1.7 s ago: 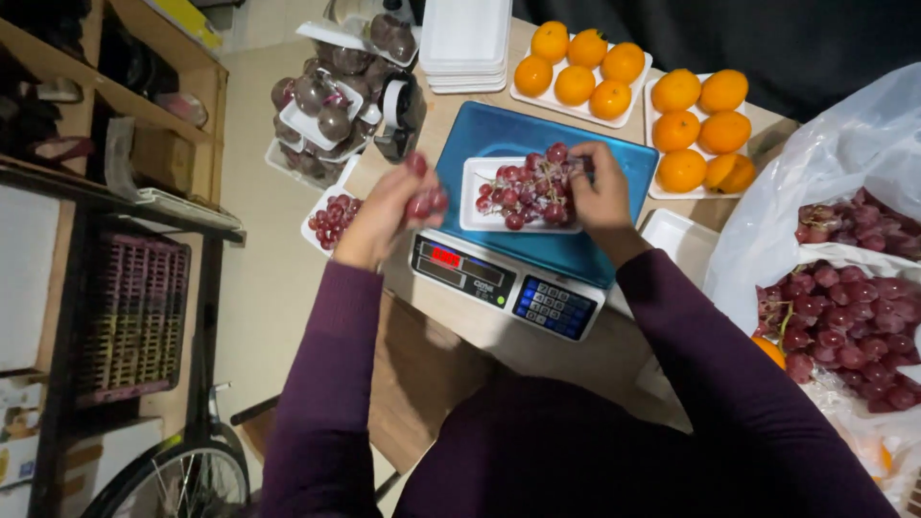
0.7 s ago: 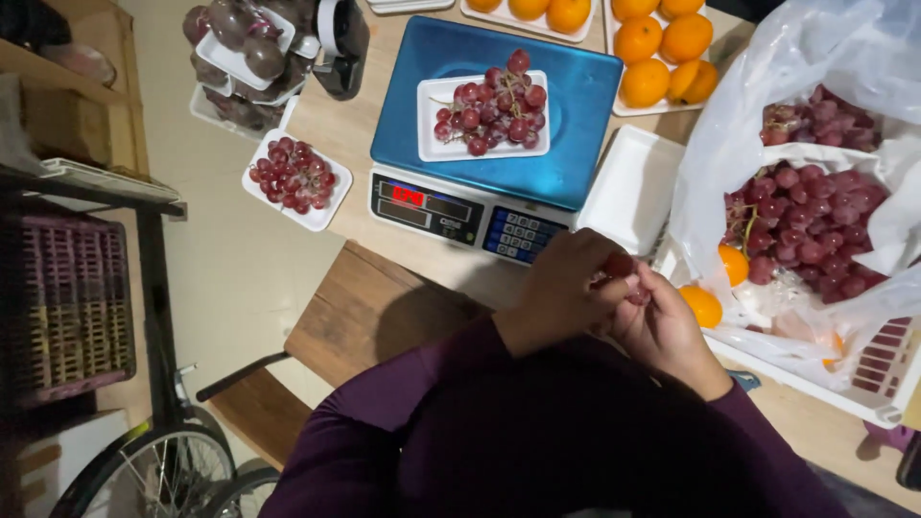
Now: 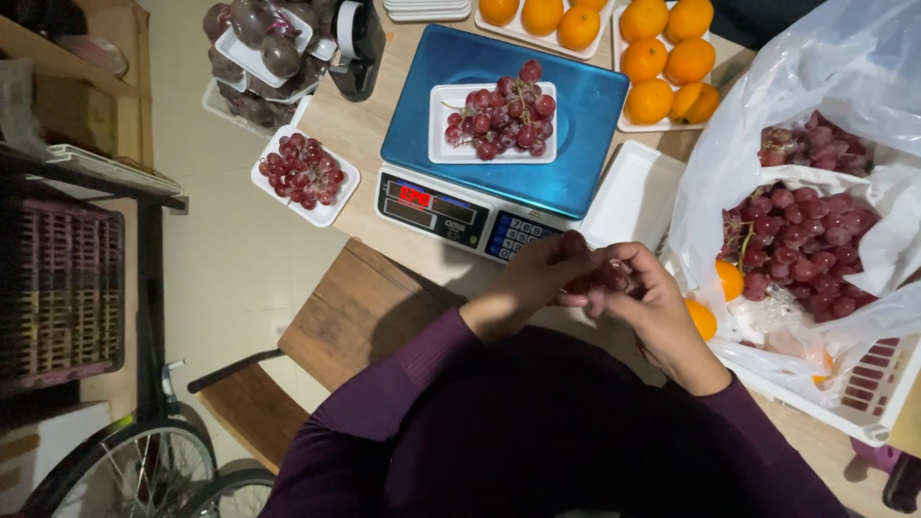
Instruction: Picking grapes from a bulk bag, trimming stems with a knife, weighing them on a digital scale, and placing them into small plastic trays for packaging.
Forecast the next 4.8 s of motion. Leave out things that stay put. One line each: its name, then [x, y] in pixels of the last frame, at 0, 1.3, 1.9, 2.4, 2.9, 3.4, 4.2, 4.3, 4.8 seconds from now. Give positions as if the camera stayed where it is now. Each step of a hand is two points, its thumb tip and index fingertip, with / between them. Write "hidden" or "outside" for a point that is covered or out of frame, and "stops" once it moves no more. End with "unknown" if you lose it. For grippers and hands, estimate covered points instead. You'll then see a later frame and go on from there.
small sprig of red grapes: [597, 270] [466, 133] hidden hidden hidden hidden hidden hidden hidden
left hand: [598, 253]/[597, 260] [488, 138]/[480, 145] [423, 99]/[423, 85] [335, 148]/[335, 138] [290, 199]/[287, 189] [336, 178]/[336, 164] [433, 102]/[431, 111] [435, 101]/[435, 111] [566, 266]/[570, 267]
right hand: [592, 298]/[599, 263] [684, 285]/[687, 275] [770, 300]/[777, 284] [901, 302]/[917, 291] [800, 251]/[813, 240] [793, 254]/[805, 242] [770, 237]/[790, 218] [753, 229]/[773, 209] [572, 272]/[567, 257]

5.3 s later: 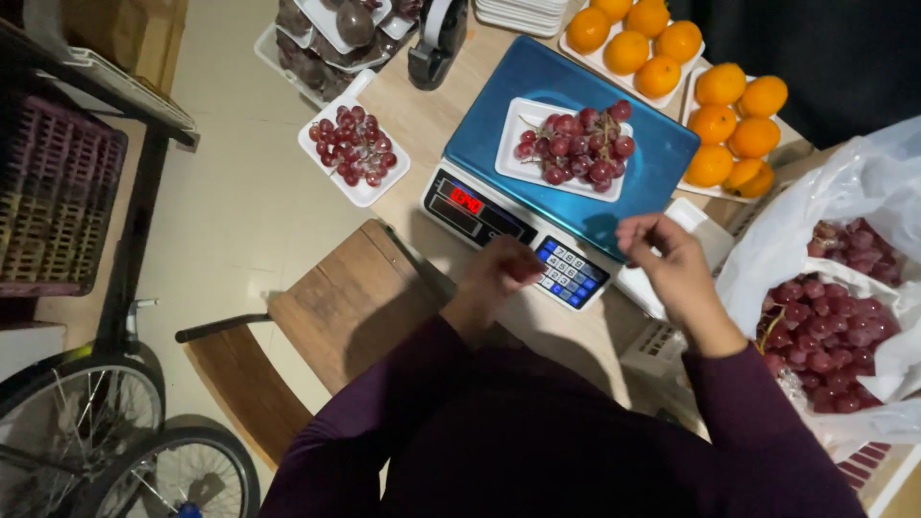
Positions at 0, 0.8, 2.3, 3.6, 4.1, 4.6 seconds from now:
single red grape with stem: hidden hidden hidden [535, 300] [543, 295] [502, 279]
left hand: [528, 265]/[535, 258] [546, 140]/[543, 130] [516, 123]/[533, 101] [529, 307]/[523, 285] [524, 299]/[522, 294] [460, 282]/[464, 278]
right hand: [623, 243]/[621, 226] [601, 143]/[609, 133] [609, 149]/[617, 110] [514, 309]/[517, 292] [526, 303]/[522, 293] [496, 283]/[499, 278]

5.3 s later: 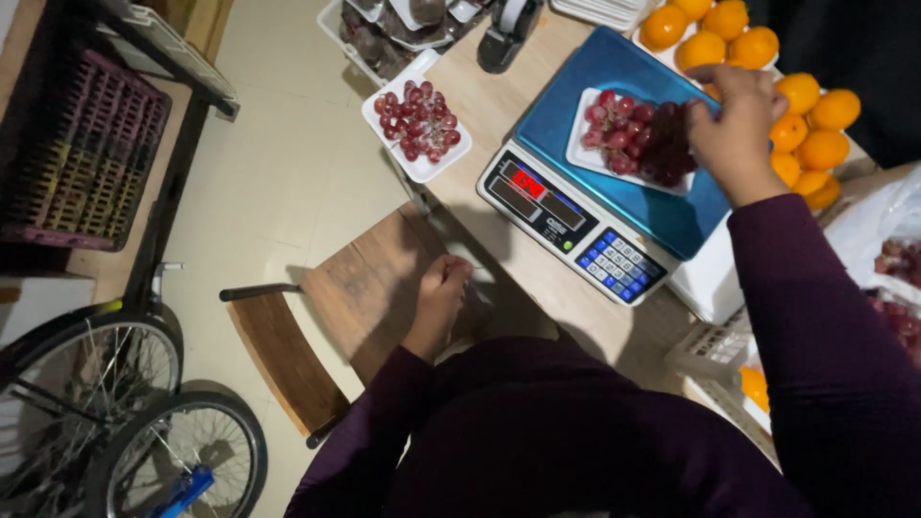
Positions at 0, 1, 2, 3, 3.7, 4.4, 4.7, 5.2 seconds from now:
left hand: [466, 267]/[468, 269] [504, 264]/[506, 268] [516, 280]/[502, 258] [467, 204]/[459, 199] [421, 177]/[414, 165] [374, 134]/[383, 125] [361, 115]/[359, 104] [559, 128]/[563, 113]
right hand: [699, 108]/[684, 79] [747, 147]/[747, 126] [535, 261]/[531, 249] outside [773, 239]/[767, 242] [769, 306]/[764, 309] [757, 315]/[752, 317] [700, 223]/[703, 213]

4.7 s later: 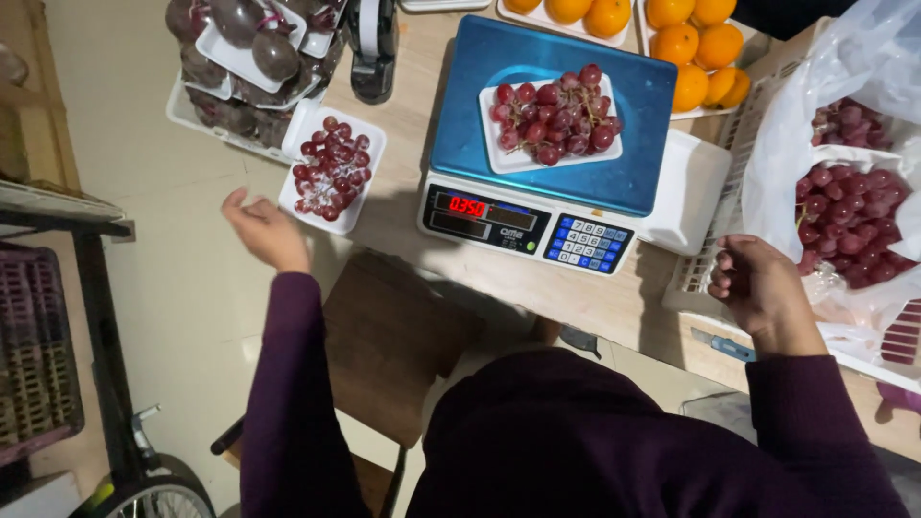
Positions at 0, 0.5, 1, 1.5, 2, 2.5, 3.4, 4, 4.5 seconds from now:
left hand: [259, 205]/[251, 194] [466, 137]/[464, 121] [549, 127]/[546, 107] [550, 128]/[547, 109] [522, 128]/[518, 101] [437, 237]/[437, 220] [398, 284]/[397, 272] [409, 271]/[408, 260] [495, 126]/[469, 123]
right hand: [728, 239]/[725, 243] [640, 172]/[639, 161] [564, 153]/[564, 134] [587, 156]/[582, 133] [624, 150]/[618, 136] [563, 124]/[569, 55] [672, 98]/[701, 60] [670, 113]/[683, 88] [605, 147]/[606, 131]

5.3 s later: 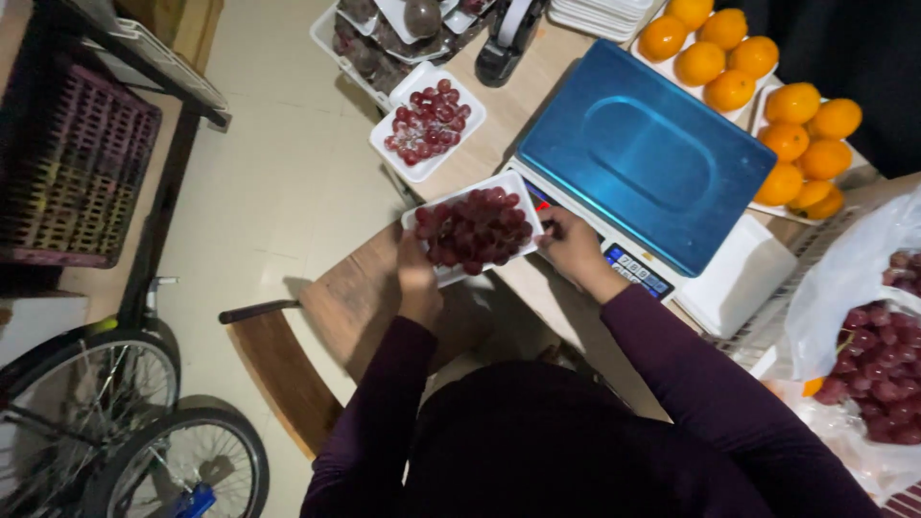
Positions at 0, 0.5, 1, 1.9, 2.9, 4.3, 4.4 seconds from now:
white foam tray of red grapes: [473, 227] [429, 248] [409, 263] [405, 250] [412, 182] [422, 157] [425, 154]
white foam tray of red grapes: [427, 122] [427, 122] [427, 122] [429, 130] [468, 101] stops
left hand: [412, 229]/[431, 221] [376, 246]/[390, 243] [352, 270]/[370, 265] [341, 256]/[363, 249] [363, 156]/[381, 158] [373, 110]/[377, 85] [395, 81]/[420, 61]
right hand: [537, 239]/[535, 217] [495, 219]/[488, 205] [476, 82]/[479, 80] [474, 124]/[478, 123] [487, 161]/[488, 162] [619, 368]/[622, 364] [624, 370]/[623, 369]

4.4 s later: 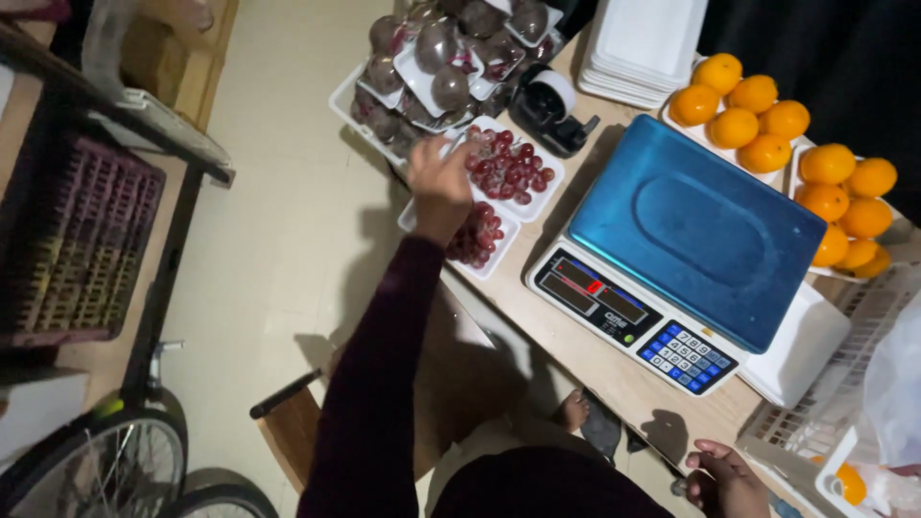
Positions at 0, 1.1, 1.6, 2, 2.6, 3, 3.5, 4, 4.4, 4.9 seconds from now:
white foam tray: [799, 345] [815, 336] [899, 333] [729, 241] [711, 222] [728, 240] stops
left hand: [452, 165]/[478, 145] [536, 258]/[534, 238] [470, 367]/[472, 352] [499, 395]/[503, 377] [475, 426]/[486, 414] [491, 408]/[490, 408] [654, 388]/[669, 373] [917, 431]/outside [888, 411]/[890, 408] outside
right hand: [699, 449]/[696, 446] [761, 387]/[753, 368] [836, 373]/[851, 375] [765, 305]/[759, 298] [699, 243]/[694, 220] [784, 310]/[791, 276] outside outside outside outside

